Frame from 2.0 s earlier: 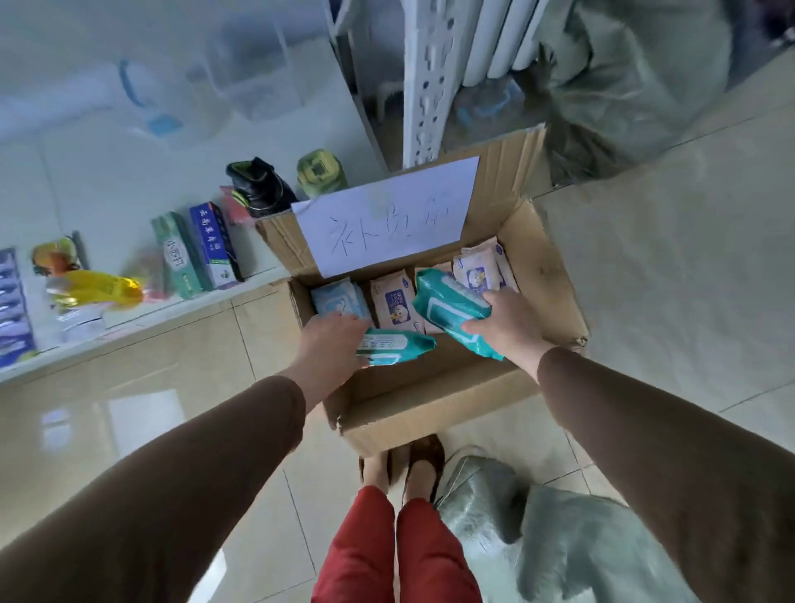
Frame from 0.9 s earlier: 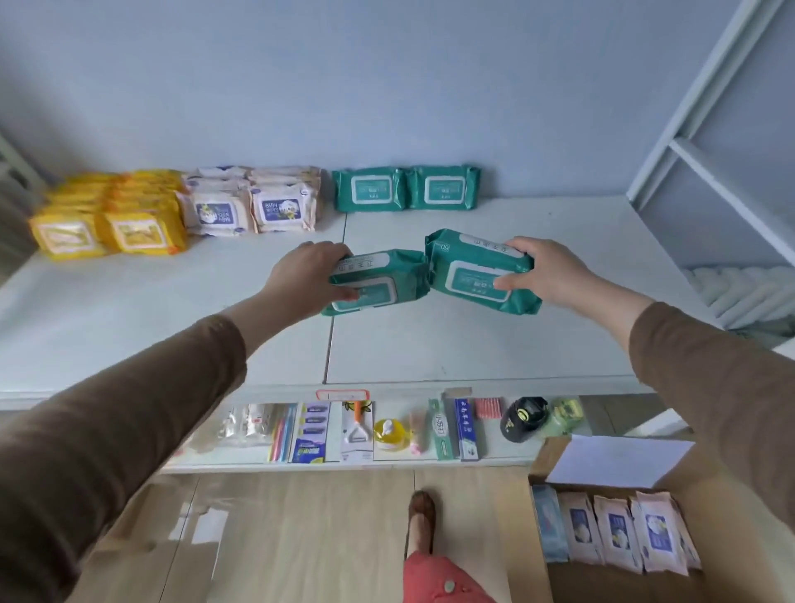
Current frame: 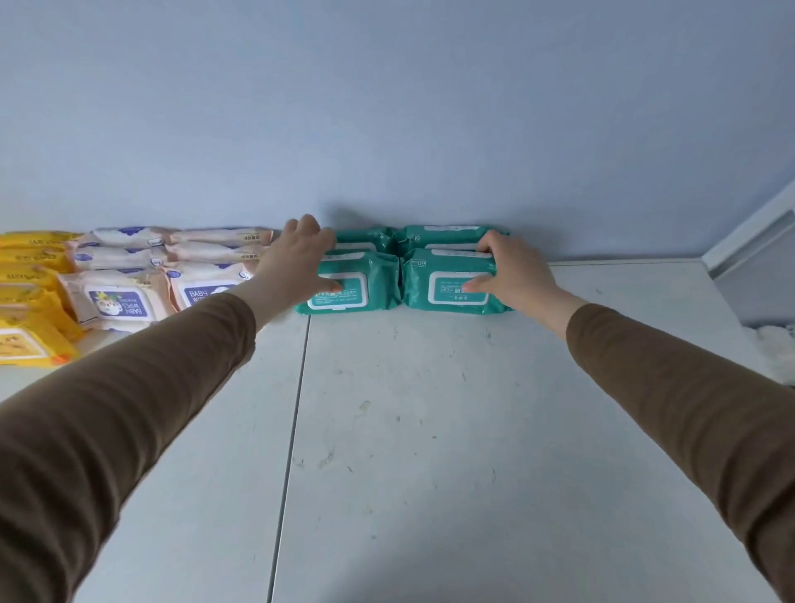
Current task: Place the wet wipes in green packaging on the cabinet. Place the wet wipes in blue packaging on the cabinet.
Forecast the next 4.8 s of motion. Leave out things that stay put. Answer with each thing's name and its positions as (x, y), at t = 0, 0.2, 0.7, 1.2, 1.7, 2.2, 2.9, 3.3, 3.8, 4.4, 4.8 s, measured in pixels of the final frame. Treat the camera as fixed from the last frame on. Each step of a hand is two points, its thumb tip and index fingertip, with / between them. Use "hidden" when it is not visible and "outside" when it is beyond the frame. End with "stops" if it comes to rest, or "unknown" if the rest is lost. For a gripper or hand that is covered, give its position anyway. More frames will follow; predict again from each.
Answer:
pink baby wipes pack: outside outside outside outside outside outside outside outside outside outside (43, 516)
pink baby wipes pack: outside outside outside outside outside outside outside outside outside outside (241, 484)
left hand: (340, 290)/(329, 248) (347, 285)/(343, 254) (347, 297)/(342, 253) (499, 585)/(498, 534) outside outside outside outside outside outside (41, 513)/(37, 491)
right hand: (464, 288)/(479, 260) (460, 280)/(474, 253) (464, 291)/(480, 263) outside/(633, 601) outside outside outside outside outside outside (294, 464)/(294, 442)

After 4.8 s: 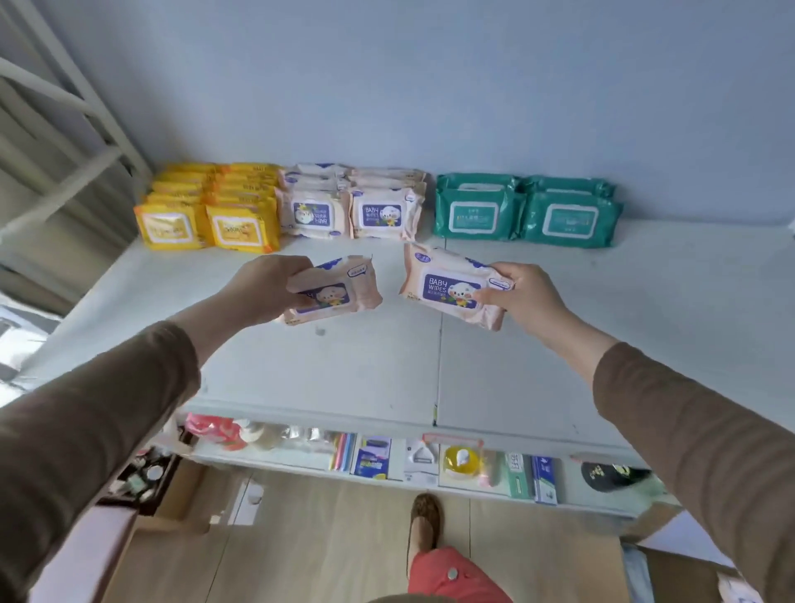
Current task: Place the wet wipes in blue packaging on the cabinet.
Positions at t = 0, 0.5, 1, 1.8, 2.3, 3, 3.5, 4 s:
pink baby wipes pack: (332, 291) (326, 231) (320, 226) (323, 215) stops
pink baby wipes pack: (455, 287) (395, 229) (392, 229) (392, 216) stops
pink baby wipes pack: (738, 591) (738, 591) (738, 591) (738, 591) (738, 591) (738, 591) outside outside
left hand: (312, 304)/(312, 288) (316, 236)/(322, 216) (318, 226)/(315, 200) (486, 321)/(499, 289) (789, 594)/outside outside outside outside
right hand: (474, 297)/(473, 285) (400, 226)/(409, 210) (385, 226)/(410, 223) (551, 355)/(563, 340) outside outside outside outside

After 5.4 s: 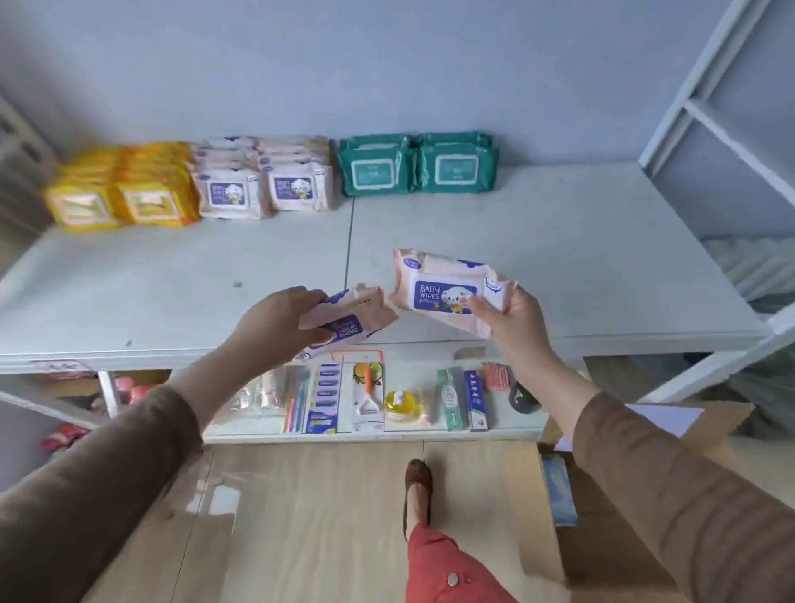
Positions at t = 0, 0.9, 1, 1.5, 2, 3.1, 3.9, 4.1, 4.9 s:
pink baby wipes pack: (344, 323) (230, 201) (229, 197) (231, 198) (229, 197) hidden hidden hidden hidden
pink baby wipes pack: (450, 293) (310, 204) (310, 201) (311, 205) (311, 205) hidden hidden hidden hidden
left hand: (327, 335)/(327, 318) (229, 207)/(233, 184) (229, 202)/(236, 177) (236, 214)/(231, 180) (238, 219)/(231, 174) (587, 390)/(602, 365) (585, 477)/(602, 468) (572, 479)/(589, 475) (557, 492)/(576, 488)
right hand: (469, 300)/(470, 288) (314, 195)/(320, 197) (316, 195)/(320, 196) (294, 202)/(326, 192) (306, 215)/(338, 205) (654, 421)/(660, 402) (635, 515)/(637, 513) (606, 512)/(607, 515) (575, 500)/(567, 506)

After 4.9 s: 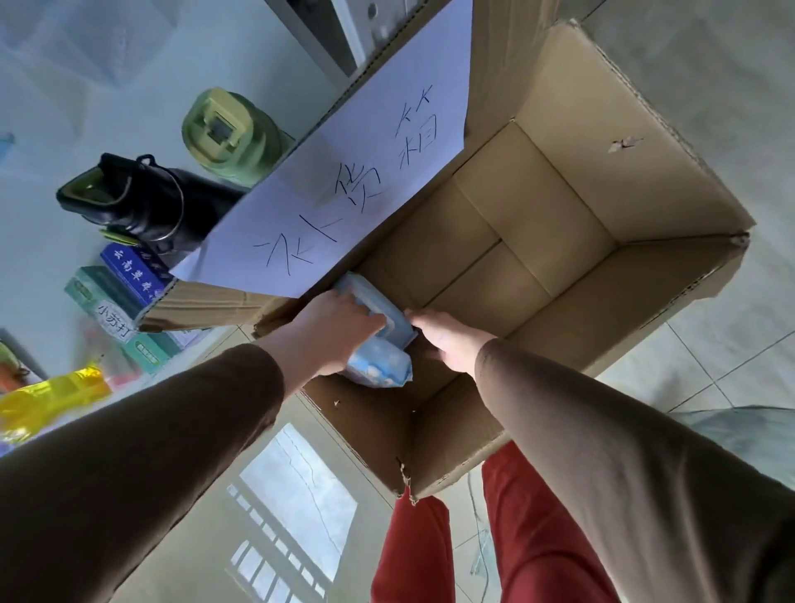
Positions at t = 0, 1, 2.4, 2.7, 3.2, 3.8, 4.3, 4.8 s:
blue wet wipes pack: (369, 352) outside hidden hidden hidden hidden hidden hidden
blue wet wipes pack: (384, 315) (361, 452) hidden hidden hidden hidden hidden hidden
left hand: (349, 353)/(380, 315) outside unknown
right hand: (403, 312)/(406, 317) (358, 527)/(400, 454) unknown

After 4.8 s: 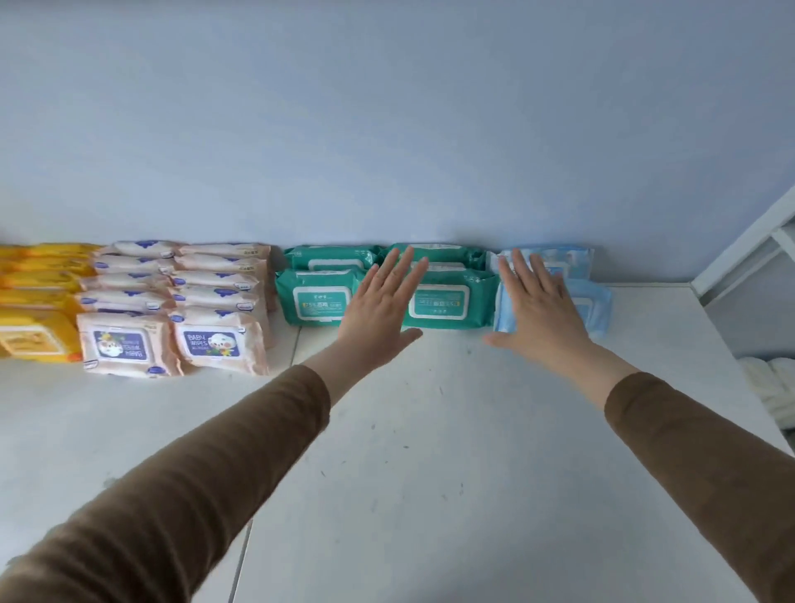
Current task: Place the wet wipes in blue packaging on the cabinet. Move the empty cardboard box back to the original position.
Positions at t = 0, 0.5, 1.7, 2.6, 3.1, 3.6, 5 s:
left hand: (421, 329)/(421, 259) (222, 361)/(211, 277) (54, 351)/(30, 287) (118, 358)/(112, 305) (111, 374)/(105, 316) outside/(346, 549) outside
right hand: (485, 335)/(507, 257) (307, 322)/(315, 250) (180, 354)/(128, 315) (220, 393)/(207, 350) (209, 412)/(211, 369) outside outside

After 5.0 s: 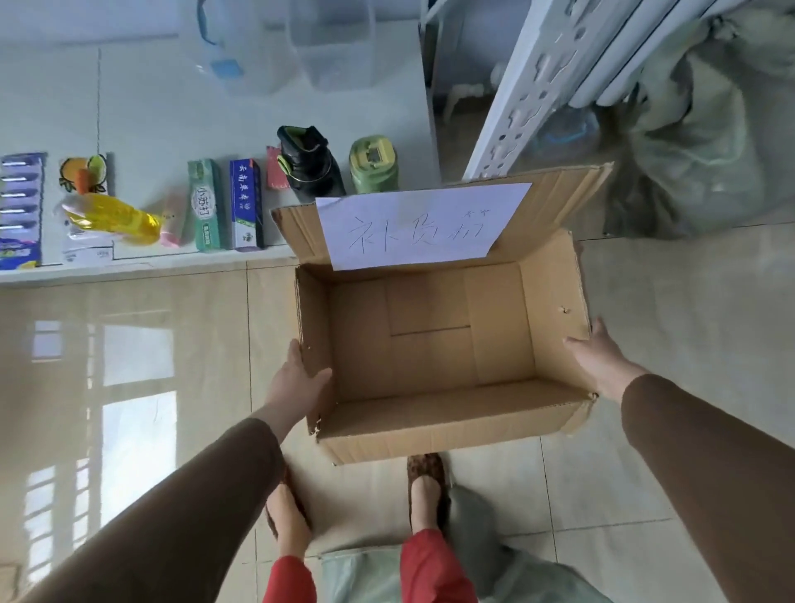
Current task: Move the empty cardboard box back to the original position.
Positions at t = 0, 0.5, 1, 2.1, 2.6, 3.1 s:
open cardboard box with paper label: (435, 329) (340, 399) outside outside outside outside
left hand: (327, 369)/(296, 341) (194, 484)/(192, 458) outside outside outside outside
right hand: (566, 339)/(599, 317) (503, 390)/(513, 382) (17, 449)/(79, 396) outside outside outside

